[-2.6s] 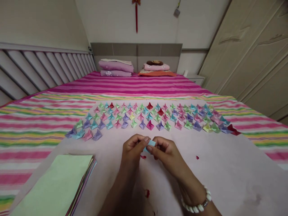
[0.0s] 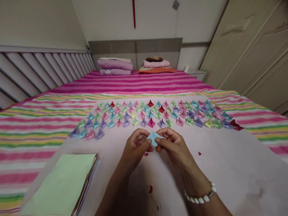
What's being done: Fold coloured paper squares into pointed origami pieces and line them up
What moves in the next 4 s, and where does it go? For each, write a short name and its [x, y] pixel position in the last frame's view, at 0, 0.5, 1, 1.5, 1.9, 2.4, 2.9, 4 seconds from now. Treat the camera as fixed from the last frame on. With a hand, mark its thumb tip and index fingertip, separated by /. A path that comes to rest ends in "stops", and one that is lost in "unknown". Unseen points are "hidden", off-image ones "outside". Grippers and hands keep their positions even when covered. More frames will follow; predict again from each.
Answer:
light blue origami piece: [154, 139] [154, 141] [155, 142] [156, 136] [156, 136] [155, 137] [154, 132] [154, 138]
left hand: [153, 139]/[149, 138] [154, 140]/[152, 140] [156, 140]/[154, 141] [159, 142]/[151, 140] [154, 135]/[154, 137] [153, 137]/[154, 139] [155, 134]/[153, 138] [153, 138]/[153, 138]
right hand: [155, 138]/[156, 136] [155, 140]/[156, 138] [157, 141]/[157, 138] [157, 138]/[157, 129] [158, 137]/[159, 126] [158, 136]/[160, 123] [160, 134]/[163, 119] [156, 140]/[156, 132]

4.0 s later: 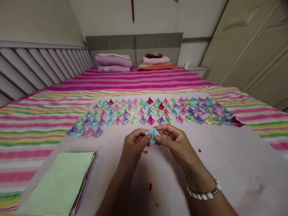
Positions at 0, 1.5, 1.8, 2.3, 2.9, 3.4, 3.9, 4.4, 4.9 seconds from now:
left hand: [152, 135]/[152, 134] [155, 137]/[150, 127] [155, 134]/[154, 132] [151, 132]/[154, 135] [150, 130]/[150, 140] [155, 137]/[156, 133] [150, 134]/[153, 133] [150, 134]/[151, 135] [146, 136]/[145, 137]
right hand: [156, 137]/[155, 129] [154, 137]/[155, 132] [155, 135]/[156, 132] [154, 136]/[156, 134] [155, 133]/[156, 129] [158, 127]/[161, 134] [155, 134]/[155, 130] [153, 134]/[153, 134] [153, 135]/[153, 136]

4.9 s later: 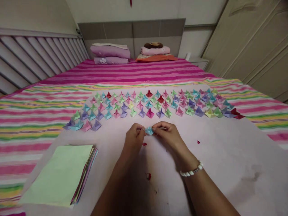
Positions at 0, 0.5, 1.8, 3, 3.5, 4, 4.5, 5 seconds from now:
light blue origami piece: [149, 131] [149, 132] [149, 134] [149, 134] [148, 132] [150, 132] [117, 120] [106, 125]
left hand: [145, 129]/[144, 130] [144, 132]/[144, 130] [142, 135]/[149, 133] [143, 135]/[150, 131] [146, 133]/[148, 133] [145, 135]/[147, 136] [114, 124]/[115, 125] [103, 128]/[104, 130]
right hand: [152, 128]/[152, 129] [153, 132]/[152, 131] [155, 133]/[151, 133] [156, 132]/[149, 134] [153, 133]/[150, 133] [156, 131]/[151, 127] [159, 127]/[154, 123] [159, 127]/[154, 123]

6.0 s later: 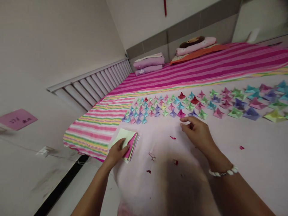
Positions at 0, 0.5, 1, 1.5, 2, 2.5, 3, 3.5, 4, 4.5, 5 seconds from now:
light green paper sheet: [123, 140] [133, 119] [183, 118] [178, 123] [177, 112] [169, 116] [167, 117] [169, 115] [175, 117] [179, 117] [181, 122]
left hand: [129, 145]/[126, 139] [131, 120]/[130, 118] [182, 118]/[181, 118] [180, 121]/[181, 123] [174, 117]/[179, 118] [174, 116]/[176, 117] [173, 118]/[174, 117] [178, 120]/[178, 123] [177, 120]/[174, 120] [180, 122]/[174, 113] [179, 121]/[178, 123]
right hand: [182, 124]/[179, 121] [179, 120]/[178, 122] [185, 115]/[183, 114] [184, 115]/[184, 121] [184, 116]/[186, 115] [180, 119]/[181, 120] [181, 127]/[174, 121] [178, 123]/[181, 123] [180, 122]/[184, 125] [182, 119]/[183, 117] [179, 121]/[183, 113]

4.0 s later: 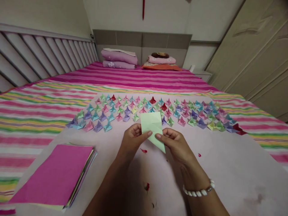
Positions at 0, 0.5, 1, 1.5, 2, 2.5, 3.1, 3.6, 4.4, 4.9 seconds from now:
light green paper sheet: [153, 128] [158, 129] [160, 136] [163, 146] [158, 133] [158, 133] [160, 135] [159, 139] [156, 142] [156, 134]
left hand: [153, 131]/[148, 130] [156, 134]/[149, 122] [155, 133]/[153, 134] [160, 139]/[154, 145] [154, 130]/[149, 137] [152, 131]/[151, 138] [153, 133]/[153, 139] [158, 132]/[157, 128] [150, 141]/[155, 128] [151, 137]/[154, 127]
right hand: [156, 134]/[160, 137] [159, 130]/[160, 128] [156, 133]/[159, 122] [165, 127]/[169, 130] [156, 134]/[160, 136] [165, 125]/[162, 138] [160, 133]/[159, 130] [158, 134]/[155, 134] [160, 135]/[155, 131] [168, 129]/[162, 123]

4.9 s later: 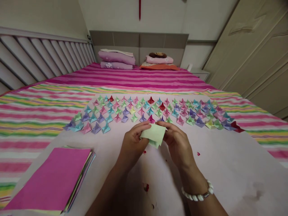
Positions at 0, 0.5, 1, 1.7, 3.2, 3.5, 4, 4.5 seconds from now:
light green paper sheet: [154, 134] [156, 137] [153, 129] [157, 128] [158, 131] [157, 130] [152, 128] [157, 128]
left hand: [149, 138]/[152, 127] [154, 132]/[149, 121] [153, 130]/[151, 130] [152, 134]/[145, 121] [150, 135]/[154, 134] [150, 134]/[153, 137] [152, 132]/[147, 131] [156, 135]/[143, 114]
right hand: [167, 129]/[160, 123] [157, 136]/[160, 118] [154, 135]/[155, 131] [157, 132]/[158, 132] [156, 134]/[157, 133] [157, 134]/[158, 132] [157, 136]/[155, 131] [156, 132]/[159, 134]

